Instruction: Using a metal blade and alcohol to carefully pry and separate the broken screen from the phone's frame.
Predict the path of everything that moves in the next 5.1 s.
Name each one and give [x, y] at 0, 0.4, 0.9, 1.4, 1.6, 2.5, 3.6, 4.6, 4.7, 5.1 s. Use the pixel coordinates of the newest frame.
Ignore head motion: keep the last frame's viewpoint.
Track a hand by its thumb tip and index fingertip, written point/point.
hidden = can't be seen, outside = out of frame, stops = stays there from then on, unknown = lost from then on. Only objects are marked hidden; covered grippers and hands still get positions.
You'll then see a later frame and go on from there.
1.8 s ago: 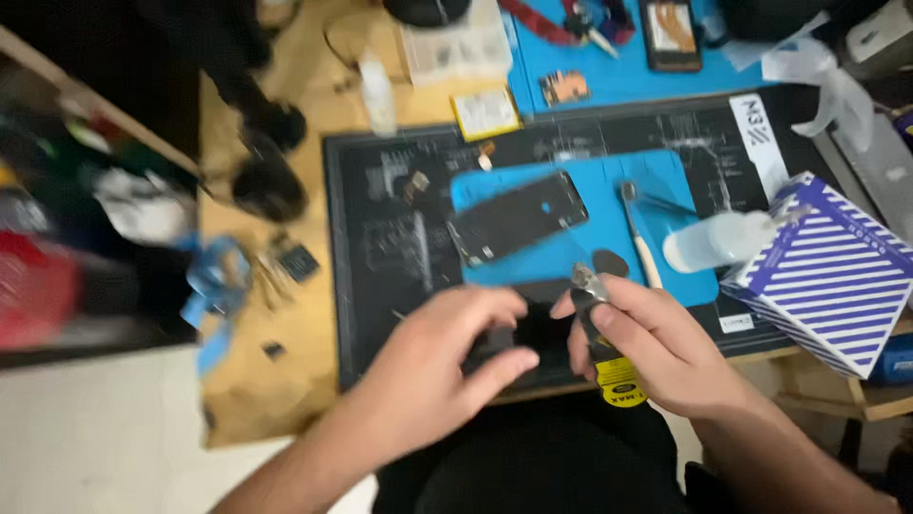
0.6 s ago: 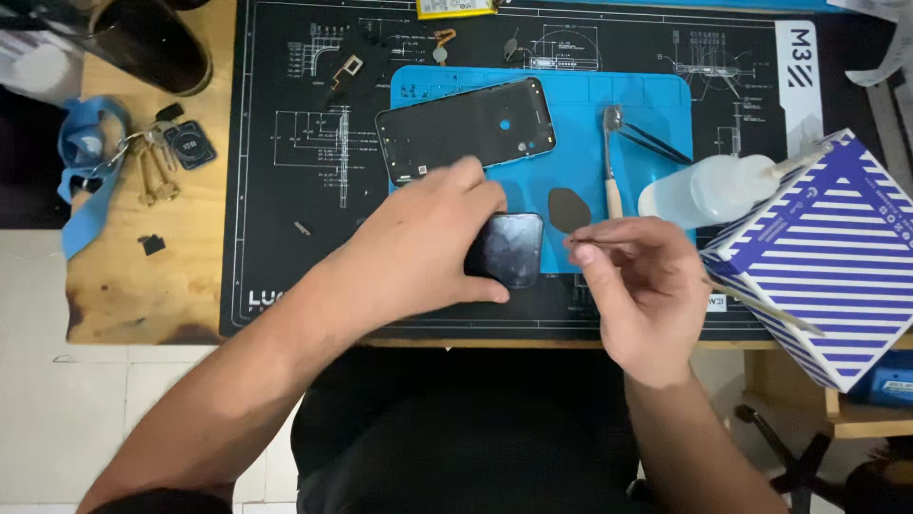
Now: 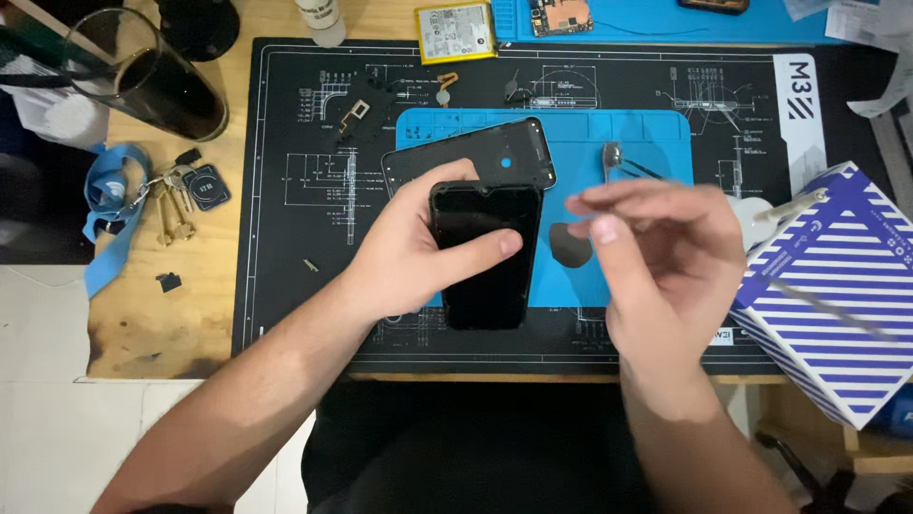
metal pry blade with yellow handle: [756, 278] [706, 227] [706, 259] [697, 302] [719, 301] [685, 348] [695, 315] [699, 196] [686, 169] [693, 143]
phone with cracked black screen: [485, 254] [480, 256] [486, 261] [490, 262] [495, 269] [494, 261] [489, 260] [493, 260] [493, 260] [474, 282]
left hand: [517, 244]/[482, 237] [511, 239]/[464, 245] [513, 248]/[484, 253] [517, 263]/[485, 267] [523, 274]/[500, 280] [520, 269]/[505, 271] [515, 269]/[522, 265] [518, 278]/[497, 277] [518, 279]/[490, 265] [497, 263]/[529, 174]
right hand: [599, 221]/[625, 220] [569, 199]/[595, 191] [558, 207]/[588, 206] [563, 225]/[587, 223] [570, 227]/[596, 227] [562, 244]/[598, 255] [544, 212]/[554, 260] [562, 210]/[590, 194] [564, 206]/[588, 187] [553, 209]/[554, 198]

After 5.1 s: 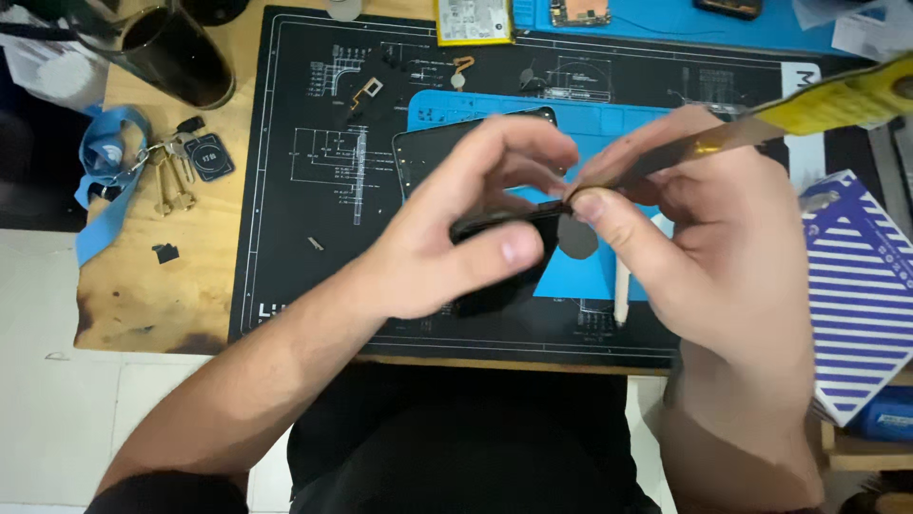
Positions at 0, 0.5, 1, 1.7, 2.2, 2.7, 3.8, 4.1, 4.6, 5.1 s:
metal pry blade with yellow handle: [735, 136] [681, 98] [637, 108] [566, 116] [554, 113] [546, 103] [535, 94] [535, 113] [496, 81] [635, 60]
phone with cracked black screen: [502, 264] [524, 283] [533, 273] [507, 266] [511, 269] [510, 272] [524, 268] [522, 268] [516, 264] [520, 258]
translucent squeeze bottle: [756, 211] [756, 211] [756, 211] [697, 270] [695, 272] [757, 228] [779, 249] stops
left hand: [536, 243]/[565, 158] [621, 197]/[603, 198] [589, 216]/[557, 226] [585, 211]/[535, 217] [580, 204]/[522, 221] [579, 206]/[524, 223] [574, 185]/[529, 205] [566, 187]/[517, 206] [560, 181]/[547, 151] [572, 210]/[571, 170]
right hand: [586, 195]/[585, 185] [586, 217]/[630, 241] [765, 275]/[844, 283] [671, 315]/[695, 240] [670, 314]/[688, 241] [713, 256]/[809, 183] [570, 263]/[593, 203] [584, 248]/[592, 220] [570, 233]/[568, 201] [613, 168]/[639, 176]

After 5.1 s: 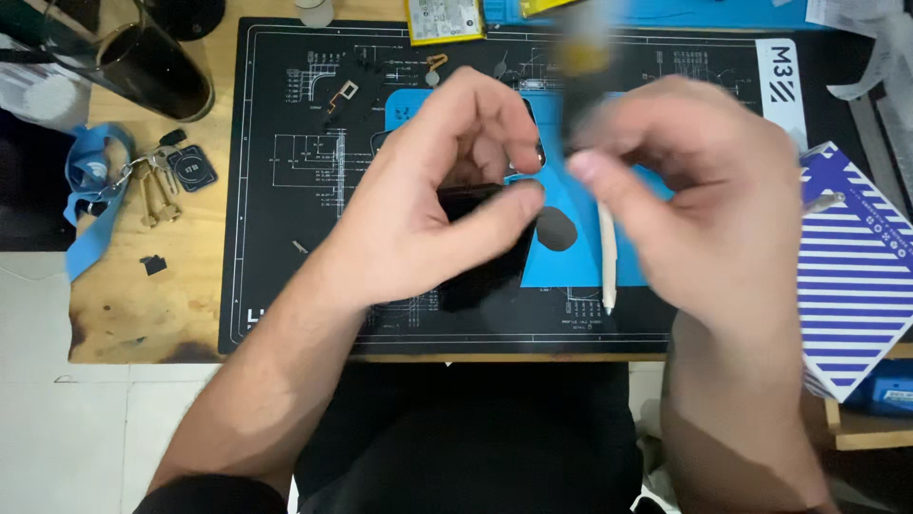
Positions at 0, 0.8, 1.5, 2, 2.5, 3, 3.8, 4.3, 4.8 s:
metal pry blade with yellow handle: [585, 50] [725, 234] [630, 280] [692, 218] [571, 303] [686, 198] [687, 236] [603, 81] [561, 52]
phone with cracked black screen: [485, 250] [490, 235] [489, 234] [485, 234] [489, 231] [488, 232] [483, 234] [476, 252] [489, 251]
left hand: [533, 200]/[527, 160] [512, 220]/[538, 141] [506, 221]/[535, 140] [513, 220]/[536, 145] [511, 224]/[539, 144] [518, 221]/[535, 145] [503, 217]/[531, 148] [509, 191]/[504, 170] [535, 170]/[508, 187]
right hand: [574, 157]/[600, 164] [571, 186]/[584, 185] [562, 191]/[549, 211] [565, 166]/[573, 160] [544, 200]/[546, 207] [560, 164]/[550, 165] [551, 174]/[546, 176] [542, 170]/[569, 168] [547, 182]/[572, 103]

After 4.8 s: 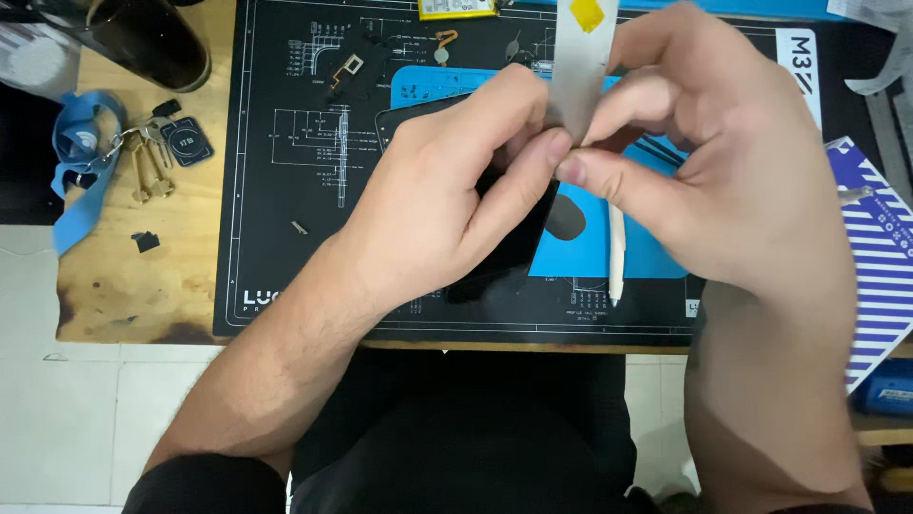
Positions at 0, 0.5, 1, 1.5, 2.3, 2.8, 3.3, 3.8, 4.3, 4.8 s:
metal pry blade with yellow handle: [588, 21] [574, 33] [565, 36] [548, 38] [535, 36] [539, 41] [534, 40] [527, 32] [521, 76] [501, 78]
phone with cracked black screen: [502, 236] [503, 234] [510, 240] [514, 239] [512, 238] [515, 240] [513, 238] [513, 228] [495, 224] [486, 226]
dark plastic opening pick: [565, 217] [565, 217] [565, 217] [555, 216] [596, 213] [606, 206] [586, 210] [557, 220] [527, 263] [524, 268]
left hand: [554, 149]/[525, 168] [553, 161]/[526, 173] [560, 166]/[518, 175] [542, 168]/[509, 181] [541, 175]/[494, 182] [544, 175]/[504, 185] [543, 170]/[509, 185] [540, 149]/[502, 159] [519, 112]/[506, 112] [502, 102]/[486, 121]
right hand: [563, 164]/[594, 80] [554, 166]/[582, 133] [578, 223]/[594, 177] [563, 229]/[567, 215] [569, 222]/[578, 222] [592, 214]/[600, 193] [561, 221]/[566, 206] [560, 229]/[561, 230] [526, 284]/[537, 291] [525, 288]/[548, 303]

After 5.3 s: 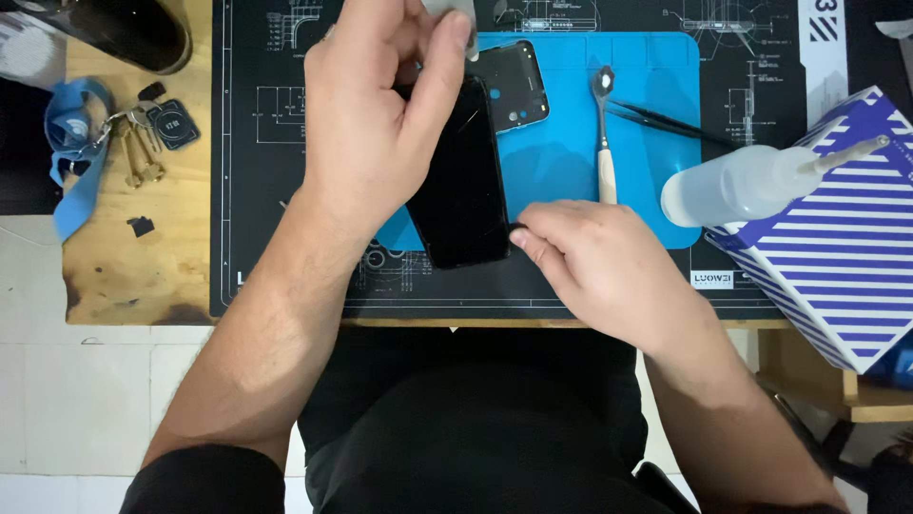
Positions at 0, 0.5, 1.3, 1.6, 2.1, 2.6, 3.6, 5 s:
metal pry blade with yellow handle: [451, 11] [481, 11] [397, 68] [397, 96] stops
phone with cracked black screen: [459, 174] [469, 198] [480, 205] [483, 209] [499, 204] [506, 200] [532, 194] [560, 192]
dark plastic opening pick: [515, 228] [532, 114] [581, 139] [584, 148] [595, 145] [565, 143] [500, 133] hidden
left hand: [459, 36]/[450, 31] [491, 63]/[488, 73] [390, 138]/[371, 165] [402, 153]/[438, 135] [537, 237]/[524, 203] [542, 246]/[530, 189] [553, 239]/[551, 186] [564, 243]/[562, 178]
right hand: [518, 243]/[538, 265] [539, 129]/[553, 162] [545, 161]/[540, 136] [549, 170]/[543, 141] [583, 152]/[579, 148] [553, 150]/[542, 153] [510, 135]/[506, 130] [519, 159]/[506, 163]

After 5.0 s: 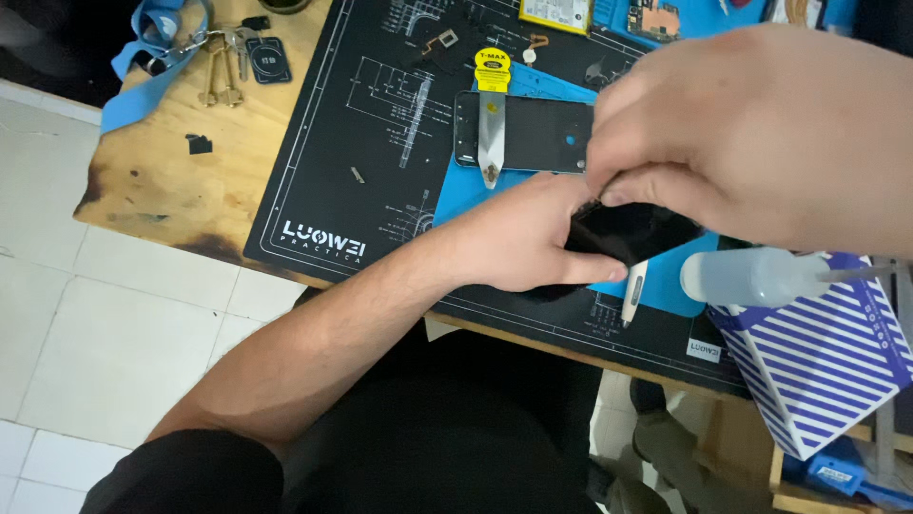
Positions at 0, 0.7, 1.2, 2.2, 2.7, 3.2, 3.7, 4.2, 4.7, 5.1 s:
phone with cracked black screen: [628, 236] [610, 255] [606, 249] [535, 168] [550, 180] [547, 188] [548, 197] [548, 206] stops
dark plastic opening pick: hidden [595, 222] [608, 216] [609, 153] [612, 156] [601, 154] [605, 158] [601, 155] [615, 167] [603, 160]
left hand: [622, 279]/[629, 224] [605, 281]/[615, 253] [602, 278]/[587, 262] [494, 128]/[596, 103] [461, 100]/[582, 136] [467, 125]/[546, 153] [477, 130]/[584, 155] [488, 138]/[544, 172] [498, 141]/[551, 180] [497, 141]/[554, 166]
right hand: [616, 196]/[594, 197] [613, 224]/[630, 241] [626, 223]/[607, 225] [601, 166]/[600, 166] [609, 164]/[610, 163] [595, 159]/[601, 157] [597, 160]/[597, 156] [598, 155]/[595, 154] [603, 178]/[596, 169] [604, 164]/[595, 165]

